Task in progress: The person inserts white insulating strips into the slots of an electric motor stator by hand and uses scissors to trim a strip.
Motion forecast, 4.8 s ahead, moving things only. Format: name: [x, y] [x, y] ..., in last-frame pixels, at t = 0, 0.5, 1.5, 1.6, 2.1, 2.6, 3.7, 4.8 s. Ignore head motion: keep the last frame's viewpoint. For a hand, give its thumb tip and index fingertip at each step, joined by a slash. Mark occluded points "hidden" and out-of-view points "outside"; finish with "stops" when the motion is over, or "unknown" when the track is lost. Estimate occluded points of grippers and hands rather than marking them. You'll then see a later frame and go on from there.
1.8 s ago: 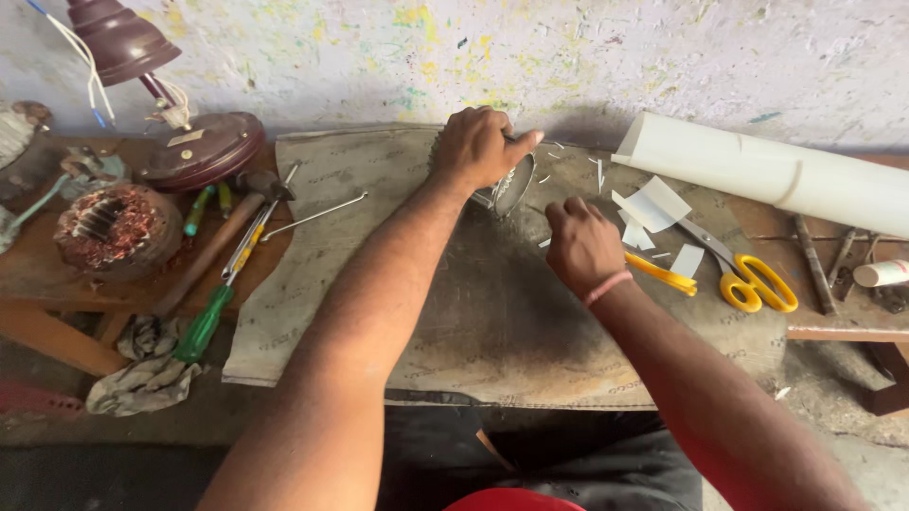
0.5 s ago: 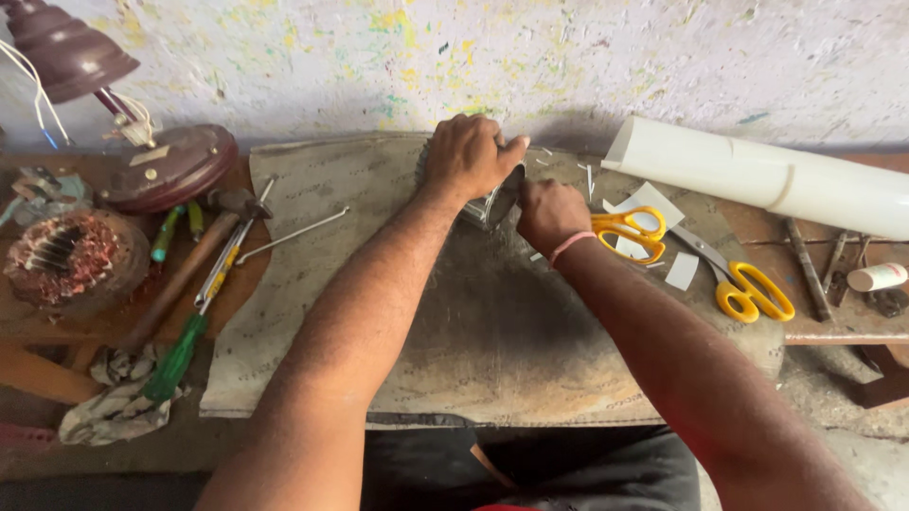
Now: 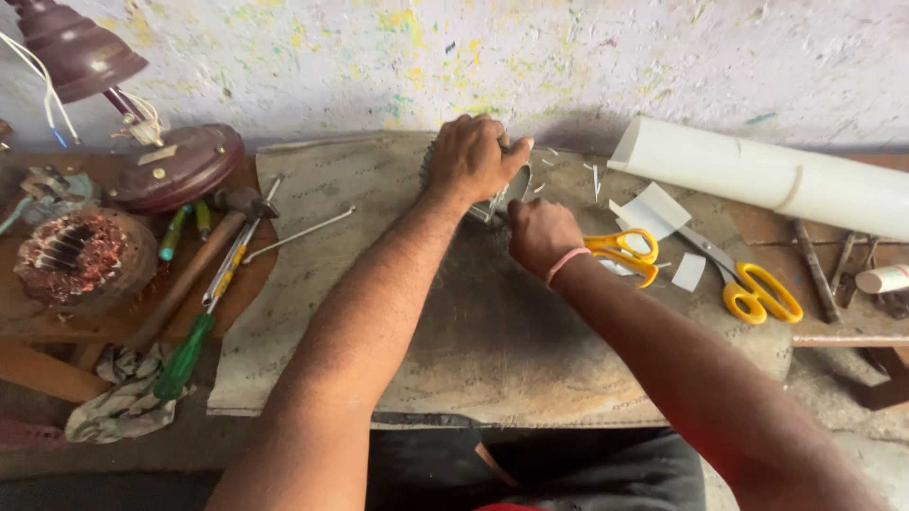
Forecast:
yellow-handled scissors: [594, 244] [607, 222] [604, 234] [597, 244] [595, 254] [596, 250] [614, 235] [593, 258]
right hand: [522, 230]/[520, 223] [537, 210]/[534, 203] [529, 217]/[528, 206] [524, 237]/[515, 218] [519, 240]/[510, 228] [514, 229]/[514, 232] [538, 215]/[531, 201] [518, 238]/[509, 231]

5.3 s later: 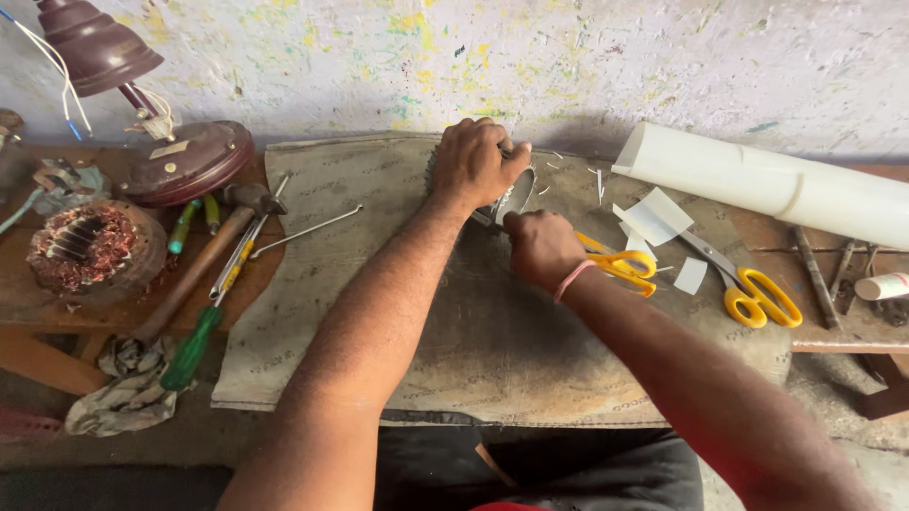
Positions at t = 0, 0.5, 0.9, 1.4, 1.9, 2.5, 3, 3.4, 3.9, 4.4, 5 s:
grey finned motor stator housing: [497, 200] [497, 200] [499, 198] [498, 198] [496, 199] [498, 196] [498, 197] [495, 199] [494, 197] [481, 181] [542, 209]
yellow-handled scissors: [595, 257] [601, 252] [601, 256] [616, 258] [626, 256] [631, 244] [628, 244] [620, 256] [632, 254] [677, 321] [676, 324]
left hand: [526, 148]/[504, 153] [528, 148]/[504, 155] [529, 147]/[505, 156] [528, 146]/[505, 155] [526, 147]/[502, 154] [528, 144]/[506, 149] [527, 147]/[504, 154] [525, 148]/[503, 152] [524, 145]/[500, 145] [447, 134]/[437, 164] [577, 160]/[543, 174]
right hand: [522, 244]/[515, 237] [518, 234]/[516, 233] [523, 236]/[522, 233] [518, 232]/[515, 232] [517, 240]/[518, 234] [530, 231]/[527, 228] [529, 225]/[523, 224] [522, 240]/[522, 241] [526, 241]/[527, 238] [605, 282]/[602, 277] [606, 278]/[603, 273]

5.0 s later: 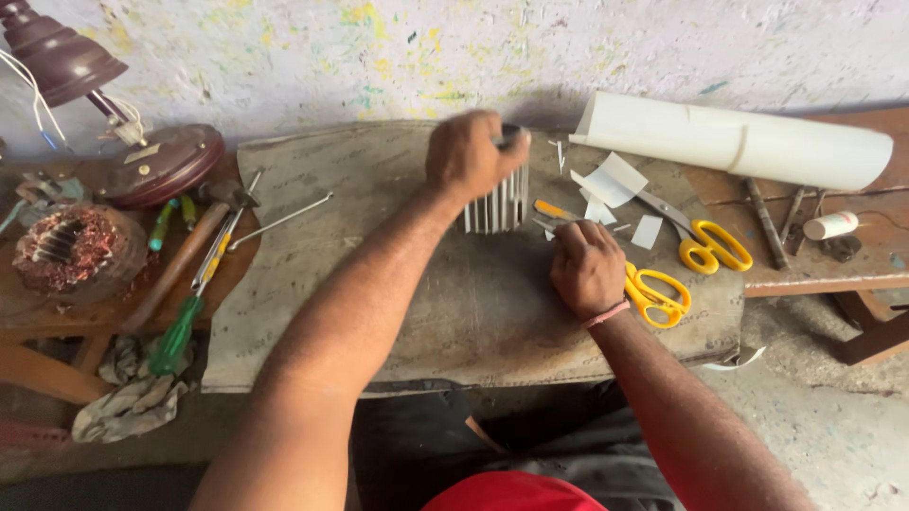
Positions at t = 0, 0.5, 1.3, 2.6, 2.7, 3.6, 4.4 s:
grey finned motor stator housing: [497, 185] [446, 186] [470, 167] stops
yellow-handled scissors: [631, 281] [633, 283] [634, 274] [579, 183] [573, 199] [574, 208] [598, 181]
left hand: [525, 135]/[495, 151] [438, 116]/[413, 127] [497, 135]/[482, 116] [495, 136]/[477, 119] stops
right hand: [563, 245]/[560, 240] [559, 243]/[561, 240] [567, 246]/[556, 233] [505, 175]/[502, 162] [501, 198]/[501, 191] [504, 201]/[499, 190] [522, 167]/[524, 157]

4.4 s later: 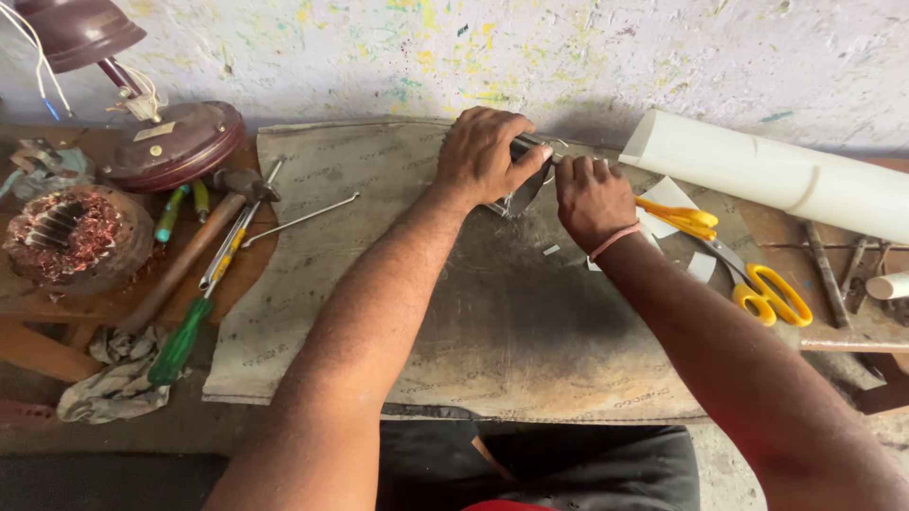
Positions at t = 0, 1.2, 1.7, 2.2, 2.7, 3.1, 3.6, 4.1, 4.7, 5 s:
yellow-handled scissors: [648, 207] [638, 212] [631, 216] [634, 214] [626, 227] [636, 209] [639, 216] [638, 213] [622, 252] [633, 215]
right hand: [567, 182]/[569, 172] [561, 191]/[554, 179] [556, 192]/[552, 181] [555, 197]/[548, 186] [550, 204]/[546, 193] [560, 191]/[552, 174] [560, 190]/[556, 173] [558, 185]/[558, 179] [534, 218]/[527, 210] [558, 198]/[555, 185]

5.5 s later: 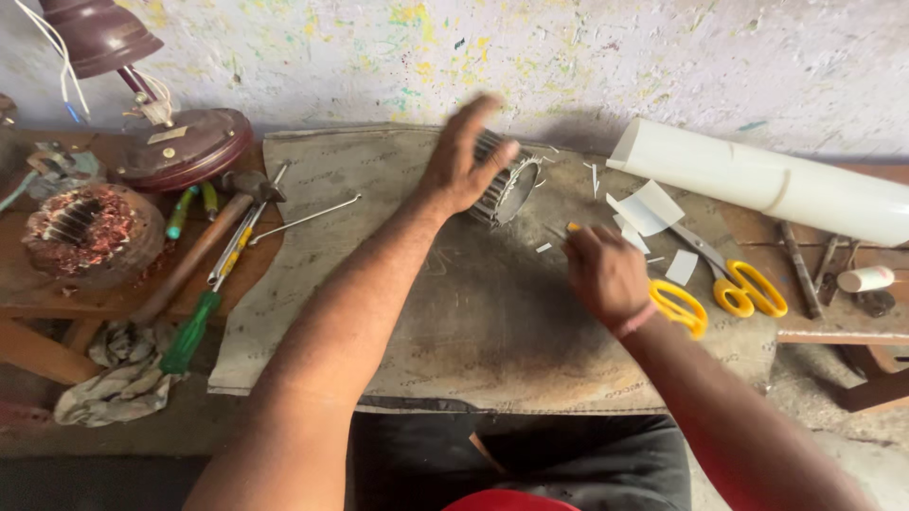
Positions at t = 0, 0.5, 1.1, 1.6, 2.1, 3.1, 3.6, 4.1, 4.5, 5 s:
grey finned motor stator housing: [497, 182] [507, 173] [499, 190] [475, 194] [497, 180] [490, 180] [491, 185] stops
yellow-handled scissors: [653, 294] [671, 319] [676, 322] [675, 322] [674, 318] [603, 229] [603, 217] [597, 228] [606, 238] [601, 234]
left hand: [513, 146]/[495, 103] [498, 124]/[474, 153] [521, 126]/[483, 137] [494, 141]/[447, 110] [529, 159]/[512, 135] [537, 145]/[506, 139] [535, 145]/[508, 135] [532, 150]/[507, 137] stops
right hand: [570, 245]/[572, 243] [593, 270]/[597, 266] [597, 273]/[601, 271] [597, 272]/[603, 274] [602, 274]/[596, 267] [518, 205]/[520, 206] [532, 203]/[528, 192] [515, 212]/[519, 212] [507, 218]/[514, 221] [513, 221]/[521, 229]

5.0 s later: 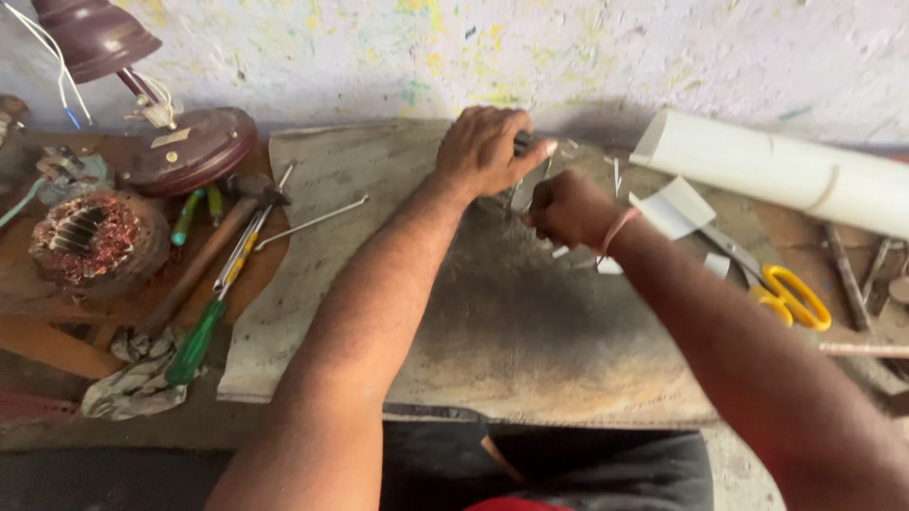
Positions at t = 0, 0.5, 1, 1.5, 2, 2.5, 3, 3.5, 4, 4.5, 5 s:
grey finned motor stator housing: [504, 187] [506, 188] [505, 186] [502, 187] [500, 168] [538, 172] [542, 170] [511, 173] [521, 186] [507, 197] [524, 188]
yellow-handled scissors: [625, 234] [652, 229] [643, 213] [636, 210] [685, 307] [697, 305] [701, 306] [705, 306] [704, 304] [702, 302] [691, 299]
left hand: [550, 149]/[523, 135] [552, 147]/[527, 130] [545, 153]/[519, 137] [546, 151]/[521, 133] [486, 97]/[457, 88] [558, 118]/[527, 140] [547, 104]/[524, 135] [507, 153]/[479, 117] [573, 150]/[516, 132] [524, 155]/[486, 116] [552, 151]/[539, 145]
right hand: [531, 219]/[539, 227] [538, 219]/[544, 224] [559, 186]/[555, 189] [556, 189]/[552, 171] [601, 268]/[605, 272] [605, 272]/[612, 271] [611, 271]/[618, 274] [611, 271]/[622, 277] [610, 271]/[621, 276] [605, 270]/[618, 274] [612, 270]/[609, 261]

